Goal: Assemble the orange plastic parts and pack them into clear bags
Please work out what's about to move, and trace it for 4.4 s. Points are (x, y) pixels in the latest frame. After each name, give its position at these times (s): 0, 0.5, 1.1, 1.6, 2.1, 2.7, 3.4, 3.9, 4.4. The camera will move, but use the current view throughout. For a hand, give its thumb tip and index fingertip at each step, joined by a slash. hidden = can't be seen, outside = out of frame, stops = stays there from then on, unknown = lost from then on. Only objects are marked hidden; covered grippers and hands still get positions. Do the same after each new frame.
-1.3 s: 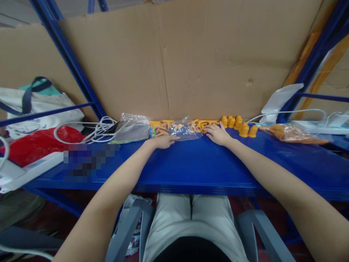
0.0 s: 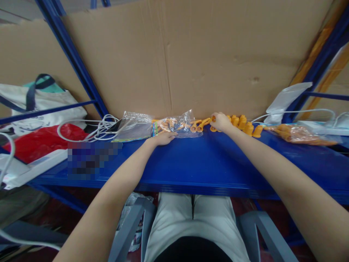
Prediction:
clear plastic bag with colorful header: (178, 127) (182, 131) (181, 130) (180, 131) (180, 132) (179, 132) (177, 132) (176, 131) (190, 131)
orange T-handled plastic part: hidden (218, 127) (215, 130) (213, 131) (210, 133) (211, 132) (210, 136) stops
left hand: (174, 137)/(177, 134) (176, 140)/(186, 139) (176, 138)/(186, 136) (186, 143)/(186, 137) (185, 141)/(185, 137) (182, 141)/(184, 137) (191, 140)/(201, 138) (193, 138)/(199, 138) (202, 133)/(207, 134)
right hand: (212, 121)/(211, 118) (224, 116)/(224, 112) (223, 123)/(221, 122) (218, 125)/(220, 124) (215, 125)/(217, 125) (217, 125)/(217, 125) (216, 129)/(214, 130) (213, 130)/(216, 135) (214, 125)/(214, 131)

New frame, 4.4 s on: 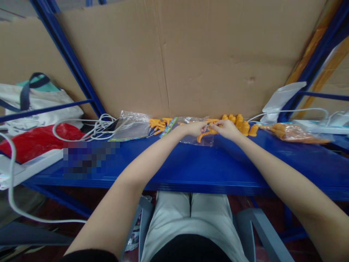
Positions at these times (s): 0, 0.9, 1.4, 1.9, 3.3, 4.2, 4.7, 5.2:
clear plastic bag with colorful header: (188, 130) (189, 130) (190, 130) (201, 131) (198, 134) (194, 138) (191, 139) (191, 138)
orange T-handled plastic part: (206, 134) (206, 135) (196, 132) (193, 133) (188, 141) (179, 144) stops
left hand: (199, 132)/(204, 133) (205, 128)/(209, 126) (169, 133)/(164, 136) (180, 135)/(174, 136) (187, 125)/(189, 121) (186, 128)/(182, 123) (182, 128)/(179, 125) (183, 129)/(179, 125)
right hand: (211, 125)/(211, 130) (204, 137)/(204, 135) (201, 136)/(198, 131) (199, 137)/(196, 134) (194, 144)/(190, 140) (203, 133)/(198, 131) (213, 132)/(209, 126) (211, 129)/(209, 129)

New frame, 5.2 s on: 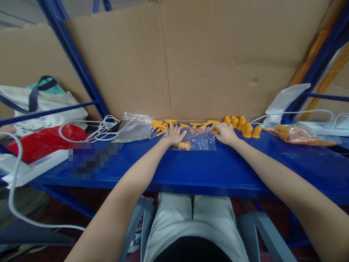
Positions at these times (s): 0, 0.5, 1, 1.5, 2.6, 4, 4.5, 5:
clear plastic bag with colorful header: (193, 140) hidden hidden hidden (192, 139) (197, 141) (199, 142) (200, 143)
orange T-handled plastic part: (213, 130) (211, 129) (213, 131) (212, 125) (219, 138) (201, 138) (196, 137) (196, 137)
right hand: (214, 131)/(212, 131) (212, 131)/(212, 130) (213, 131)/(209, 130) (217, 127)/(215, 127) (221, 126)/(224, 128) (205, 134)/(205, 134) (201, 136)/(200, 135) (200, 137)/(201, 134)

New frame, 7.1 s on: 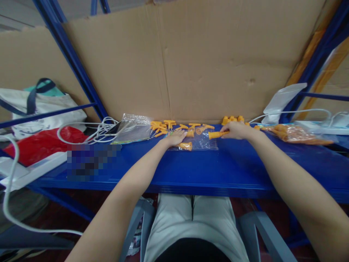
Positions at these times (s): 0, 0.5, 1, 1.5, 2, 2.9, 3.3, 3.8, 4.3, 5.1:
orange T-handled plastic part: (219, 135) (204, 139) (201, 140) (198, 139) (193, 138) stops
right hand: (221, 135)/(219, 135) (210, 140)/(209, 141) (205, 141)/(206, 143) (204, 141)/(201, 142) (203, 135)/(204, 137) (203, 136)/(200, 136) (207, 136)/(199, 132) (208, 136)/(210, 140) (203, 132)/(208, 136) (203, 134)/(205, 137)

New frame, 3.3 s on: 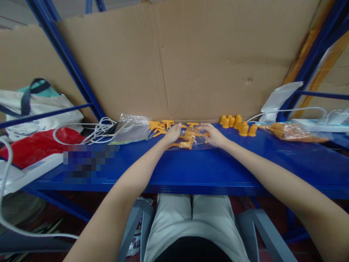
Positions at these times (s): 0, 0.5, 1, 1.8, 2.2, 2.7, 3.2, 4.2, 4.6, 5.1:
left hand: (180, 123)/(184, 126) (179, 123)/(182, 128) (181, 125)/(184, 130) (185, 131)/(189, 130) (186, 130)/(189, 131) (187, 128)/(190, 130) (184, 128)/(187, 127) (186, 130)/(189, 128) stops
right hand: (205, 135)/(197, 132) (206, 135)/(208, 140) (201, 132)/(206, 135) (201, 133)/(203, 136) (200, 134)/(202, 137) (198, 132)/(203, 137) (197, 135)/(199, 139) (193, 141)/(191, 136) (194, 143)/(190, 134) (193, 141)/(189, 133)

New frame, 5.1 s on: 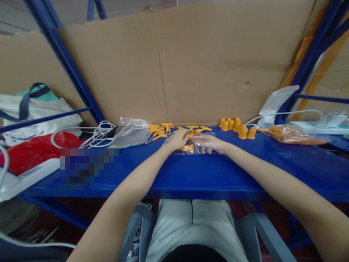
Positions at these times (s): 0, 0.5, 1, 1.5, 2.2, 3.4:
bunch of orange plastic parts: (198, 130) (198, 130) (198, 130) (198, 130) (194, 132) (218, 128)
right hand: (193, 145)/(189, 136) (195, 145)/(191, 140) (202, 133)/(199, 134) (207, 123)/(199, 121) (199, 132)/(193, 130) (224, 125)/(223, 124)

